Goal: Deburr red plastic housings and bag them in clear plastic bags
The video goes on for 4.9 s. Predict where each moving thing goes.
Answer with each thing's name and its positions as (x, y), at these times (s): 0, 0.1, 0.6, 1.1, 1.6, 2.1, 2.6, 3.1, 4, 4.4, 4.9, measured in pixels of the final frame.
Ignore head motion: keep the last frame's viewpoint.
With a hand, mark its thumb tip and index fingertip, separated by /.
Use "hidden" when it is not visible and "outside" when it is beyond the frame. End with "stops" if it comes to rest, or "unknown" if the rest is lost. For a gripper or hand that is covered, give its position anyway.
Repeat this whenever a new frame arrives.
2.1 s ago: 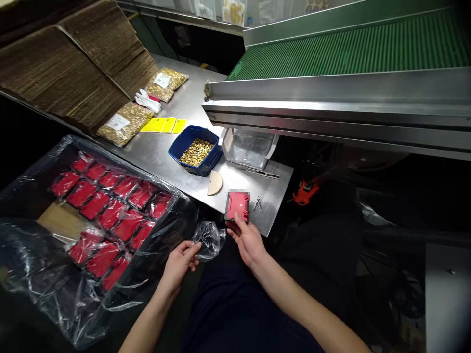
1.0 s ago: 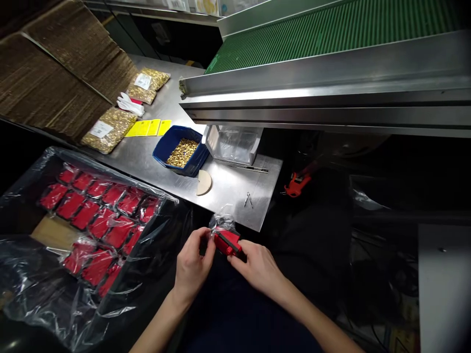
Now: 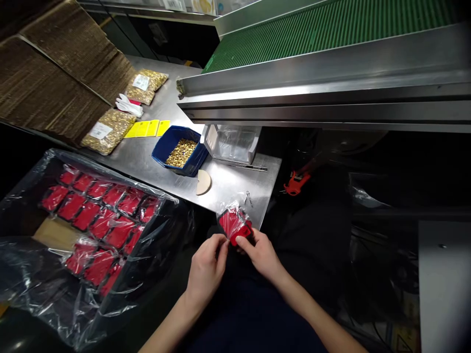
red plastic housing: (235, 226) (237, 225) (237, 253) (225, 273) (228, 280) (223, 281) (223, 284) (228, 279) (234, 280) (232, 277) (227, 276)
small clear plastic bag: (233, 221) (235, 221) (234, 246) (225, 271) (227, 276) (222, 275) (221, 281) (226, 277) (231, 279) (230, 275) (225, 274)
left hand: (227, 245)/(229, 245) (232, 251)/(234, 250) (246, 285)/(257, 259) (224, 279)/(239, 247) (228, 270)/(242, 252) (226, 256)/(233, 248) (233, 259)/(234, 250) (230, 251)/(229, 257) (235, 257)/(236, 247) (233, 274)/(234, 250) (230, 272)/(232, 243)
right hand: (237, 238)/(236, 240) (238, 236)/(236, 237) (235, 260)/(237, 262) (250, 273)/(251, 273) (243, 253)/(235, 237) (250, 253)/(244, 238) (238, 252)/(236, 255) (241, 256)/(238, 254) (238, 260)/(235, 263) (246, 269)/(238, 268) (237, 283)/(227, 275)

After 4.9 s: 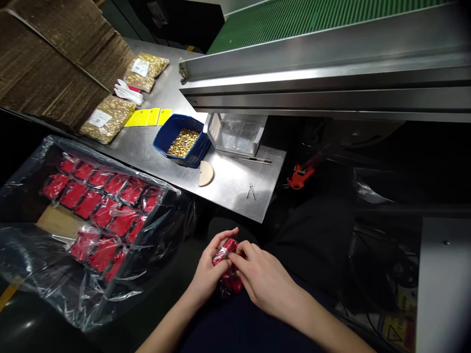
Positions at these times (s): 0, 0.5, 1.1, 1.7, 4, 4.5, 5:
red plastic housing: (229, 266) (218, 281) (204, 256) (184, 264) hidden hidden hidden
small clear plastic bag: (227, 264) (217, 282) (203, 262) (183, 273) hidden hidden hidden
left hand: (232, 262)/(234, 234) (209, 278)/(218, 250) (185, 274)/(193, 229) (157, 291)/(171, 256) (178, 144)/(175, 144) (184, 143)/(181, 142) (187, 149)/(191, 156)
right hand: (239, 272)/(229, 265) (230, 279)/(223, 263) (214, 244)/(207, 250) (211, 245)/(200, 257) unknown

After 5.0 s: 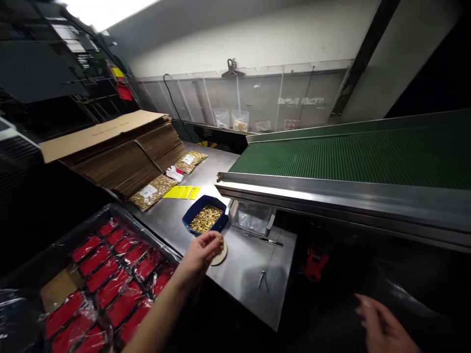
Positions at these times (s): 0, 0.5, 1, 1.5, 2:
small bunch of brass inserts: (220, 242) (289, 309) (299, 321) (309, 334) (306, 337)
left hand: (223, 237)/(222, 239) (291, 314)/(286, 307) (306, 343)/(297, 331) (309, 334)/(296, 321) (310, 334)/(295, 322)
right hand: (357, 300)/(354, 299) (302, 318)/(293, 307) (311, 340)/(292, 331) (323, 337)/(317, 335) (308, 336)/(303, 332)

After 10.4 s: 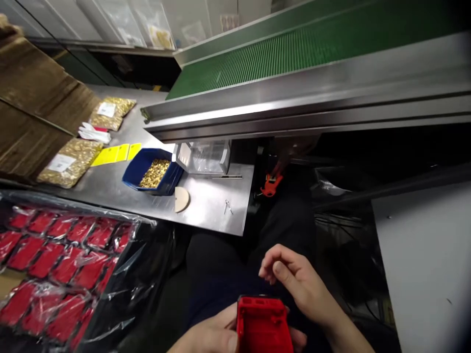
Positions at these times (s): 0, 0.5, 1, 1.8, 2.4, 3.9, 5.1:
red plastic housing: (263, 327) (254, 325) (253, 321) (255, 313) (256, 314) (213, 311) (209, 304)
metal nail clipper: (228, 207) (228, 207) (228, 207) (228, 207) (228, 207) (225, 207) (200, 277)
left hand: outside/(293, 320) (233, 339)/(283, 301) (233, 332)/(282, 300) (236, 321)/(282, 295) (237, 321)/(282, 297) (191, 285)/(223, 269) (207, 301)/(228, 277)
right hand: (272, 261)/(266, 272) (254, 262)/(255, 287) (256, 258)/(254, 282) (260, 255)/(257, 277) (262, 257)/(255, 275) (226, 211)/(230, 208) (218, 285)/(211, 282)

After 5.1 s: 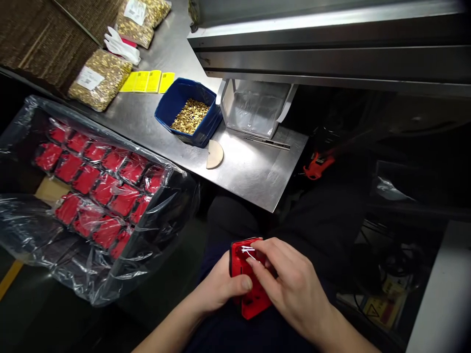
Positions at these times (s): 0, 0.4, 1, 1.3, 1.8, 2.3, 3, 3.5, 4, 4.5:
red plastic housing: (250, 278) (253, 281) (258, 287) (260, 284) (255, 276) (256, 278) (256, 278) (257, 277) (250, 269) (254, 272)
metal nail clipper: (250, 253) (254, 259) (257, 263) (264, 252) (279, 215) (249, 250) (248, 251) (268, 228) (273, 192) (265, 179)
left hand: (255, 281)/(268, 254) (259, 286)/(268, 260) (273, 298)/(271, 274) (264, 286)/(272, 261) (250, 270)/(266, 248) (257, 275)/(269, 257) (261, 275)/(273, 262) (257, 276)/(269, 260) (237, 254)/(255, 231) (230, 263)/(253, 227)
right hand: (256, 259)/(249, 253) (258, 264)/(250, 255) (262, 265)/(251, 258) (265, 248)/(260, 249) (278, 218)/(278, 213) (260, 257)/(252, 249) (261, 256)/(253, 249) (276, 232)/(276, 226) (270, 196)/(273, 193) (258, 180)/(262, 172)

